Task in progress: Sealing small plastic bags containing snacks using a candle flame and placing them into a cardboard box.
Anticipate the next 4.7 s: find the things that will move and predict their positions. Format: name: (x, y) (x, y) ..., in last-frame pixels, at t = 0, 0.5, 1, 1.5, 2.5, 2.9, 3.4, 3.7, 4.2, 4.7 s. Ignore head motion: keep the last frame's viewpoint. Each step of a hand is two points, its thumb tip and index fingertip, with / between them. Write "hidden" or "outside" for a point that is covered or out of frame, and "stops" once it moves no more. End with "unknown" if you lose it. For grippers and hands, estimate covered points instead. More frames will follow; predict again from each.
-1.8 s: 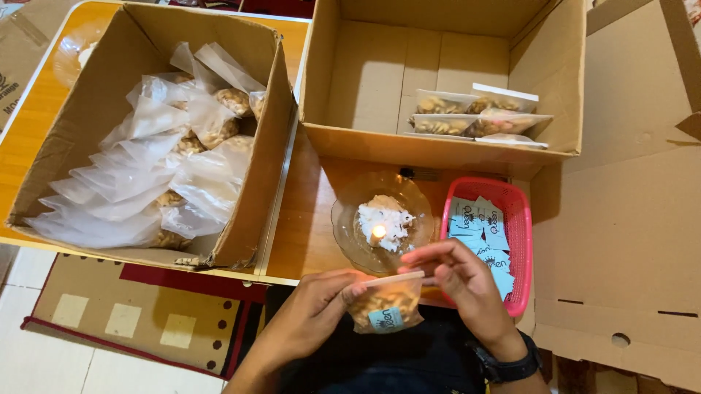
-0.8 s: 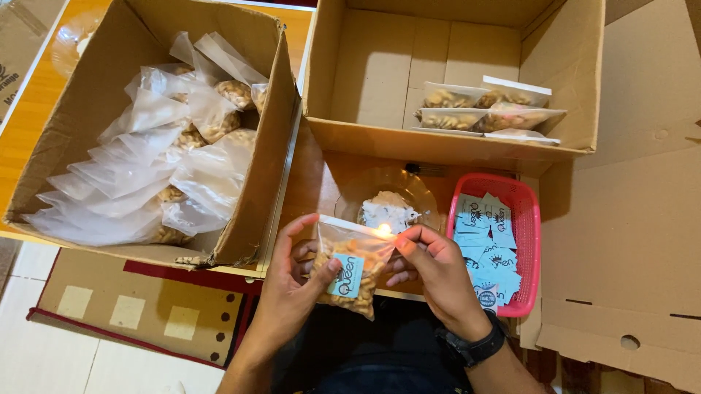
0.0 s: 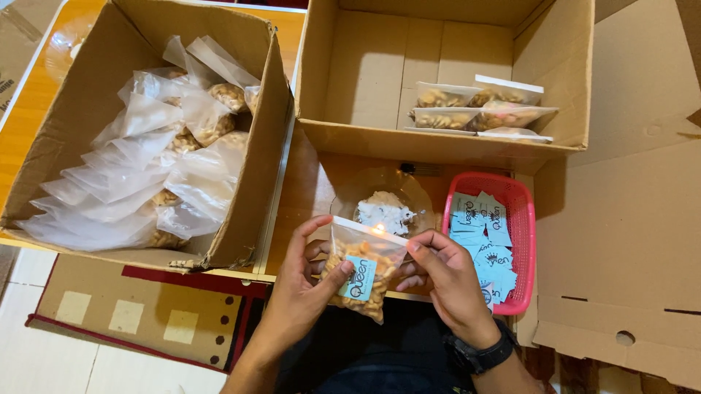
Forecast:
clear snack bag with blue label: (361, 269) (372, 274) (384, 278) (397, 285) (399, 324) (389, 323) (381, 323) (374, 325) (377, 319) (379, 317)
left hand: (352, 266)/(332, 219) (364, 270)/(346, 222) (375, 274)/(358, 225) (388, 279)/(370, 228) (400, 347)/(375, 265) (392, 344)/(363, 268) (389, 345)/(361, 275) (389, 349)/(362, 278) (383, 342)/(349, 268) (379, 320)/(394, 291)
right hand: (409, 245)/(407, 252) (422, 251)/(419, 257) (434, 257)/(429, 262) (447, 263)/(443, 271) (416, 304)/(416, 309) (401, 307)/(407, 249) (392, 307)/(392, 312) (382, 321)/(371, 293) (381, 333)/(378, 249) (388, 320)/(379, 313)

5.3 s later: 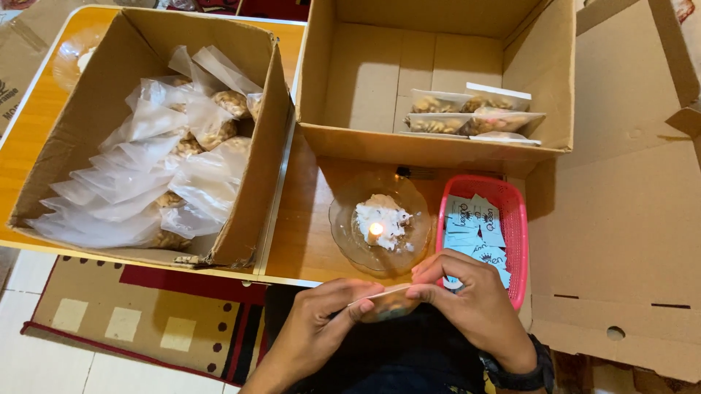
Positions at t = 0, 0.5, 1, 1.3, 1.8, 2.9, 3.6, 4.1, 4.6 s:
clear snack bag with blue label: (388, 302) (393, 289) (400, 262) (404, 250) (401, 253) (388, 274) (385, 286) (380, 301) (392, 316)
left hand: (371, 303)/(385, 287) (363, 283)/(380, 274) (367, 258)/(377, 264) (368, 249)/(369, 267) (362, 252)/(363, 271) (352, 281)/(352, 299) (350, 299)/(349, 321) (357, 302)/(374, 285) (378, 326)/(392, 308)
right hand: (405, 291)/(415, 291) (424, 256)/(409, 249) (413, 224)/(410, 231) (417, 210)/(415, 219) (407, 211)/(407, 219) (388, 229)/(387, 234) (378, 238)/(382, 250) (394, 279)/(389, 277) (413, 324)/(391, 302)

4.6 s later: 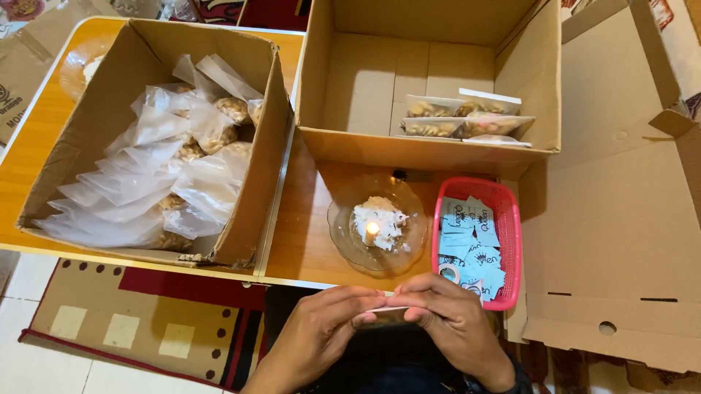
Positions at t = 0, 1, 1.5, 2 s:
clear snack bag with blue label: (388, 306) (382, 300) (379, 350) (392, 175)
left hand: (374, 316)/(388, 299) (361, 322)/(355, 308) (388, 296)/(395, 308) (386, 192)/(396, 164)
right hand: (407, 314)/(387, 294) (410, 325)/(426, 308) (401, 334)/(374, 339) (406, 172)/(410, 163)

